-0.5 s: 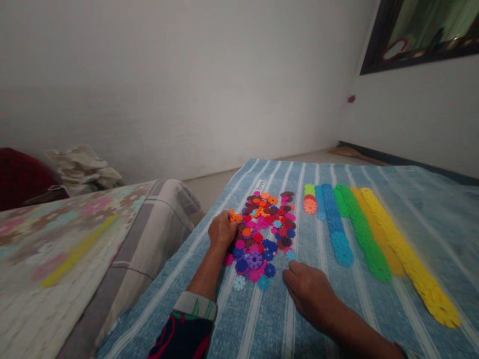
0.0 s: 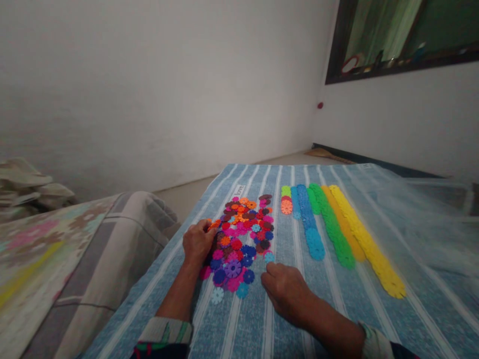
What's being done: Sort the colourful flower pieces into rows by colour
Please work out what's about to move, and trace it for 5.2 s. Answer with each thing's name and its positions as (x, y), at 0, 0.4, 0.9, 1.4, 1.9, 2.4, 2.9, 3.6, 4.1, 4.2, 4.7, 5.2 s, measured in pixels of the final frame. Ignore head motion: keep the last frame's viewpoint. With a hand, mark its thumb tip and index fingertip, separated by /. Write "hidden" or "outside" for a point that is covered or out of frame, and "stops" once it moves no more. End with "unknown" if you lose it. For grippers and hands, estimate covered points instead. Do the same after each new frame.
left hand: (214, 228)/(210, 228) (234, 222)/(234, 219) (281, 211)/(281, 210) (280, 208)/(281, 206) (284, 211)/(286, 209) (277, 208)/(278, 209) (224, 236)/(226, 239) (232, 239)/(234, 241) (257, 252)/(262, 250) (253, 246)/(255, 248) (262, 236)/(262, 232) (263, 237)/(263, 235)
right hand: (270, 283)/(269, 288) (270, 282)/(266, 285) (268, 281)/(264, 283) (267, 281)/(263, 283) (266, 282)/(263, 283) (269, 282)/(265, 284) (274, 265)/(270, 261) (273, 265)/(271, 257) (274, 266)/(271, 259) stops

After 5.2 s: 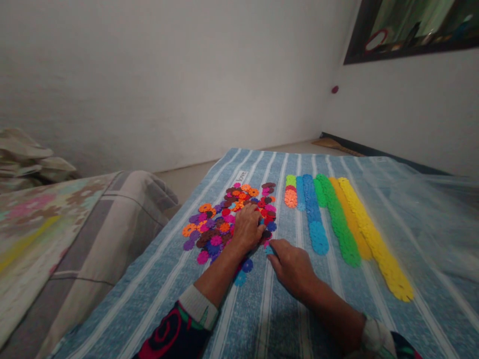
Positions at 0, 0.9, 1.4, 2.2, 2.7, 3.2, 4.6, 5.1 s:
left hand: (262, 226)/(263, 224) (278, 230)/(280, 236) (294, 209)/(295, 203) (300, 207)/(299, 202) (298, 206)/(297, 203) (298, 206)/(297, 203) (200, 224)/(197, 230) (198, 226)/(197, 231)
right hand: (272, 256)/(269, 251) (287, 233)/(281, 226) (318, 209)/(313, 209) (323, 207)/(319, 207) (322, 208)/(318, 208) (322, 207)/(318, 207) (294, 208)/(292, 208) (259, 223)/(259, 225)

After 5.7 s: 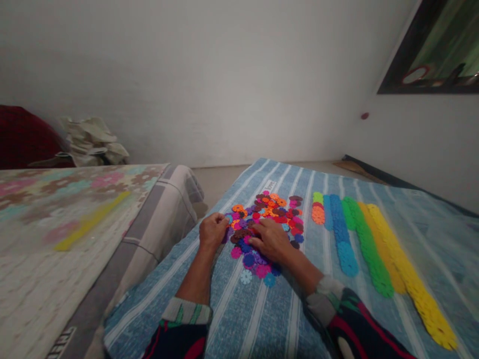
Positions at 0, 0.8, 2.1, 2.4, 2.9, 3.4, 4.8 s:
left hand: (227, 220)/(226, 224) (229, 219)/(228, 224) (230, 219)/(227, 224) (230, 219)/(227, 225) (230, 219)/(228, 224) (231, 219)/(228, 224) (244, 223)/(241, 228)
right hand: (249, 240)/(253, 233) (261, 220)/(267, 212) (262, 232)/(268, 231) (260, 235)/(265, 234) (257, 243)/(261, 238) (294, 224)/(291, 226) (276, 234)/(273, 235)

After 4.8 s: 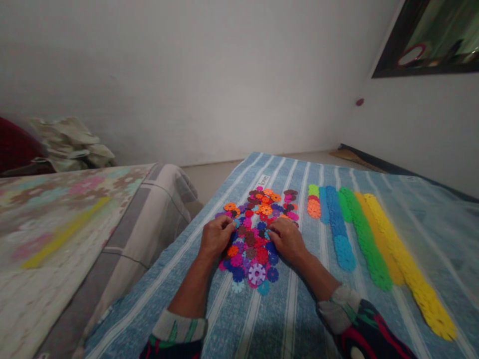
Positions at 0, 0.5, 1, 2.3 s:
left hand: (235, 224)/(233, 229) (234, 224)/(232, 231) (232, 224)/(232, 229) (257, 238)/(258, 239)
right hand: (270, 232)/(267, 233) (253, 212)/(257, 210) (259, 208)/(259, 214) (263, 233)/(262, 239)

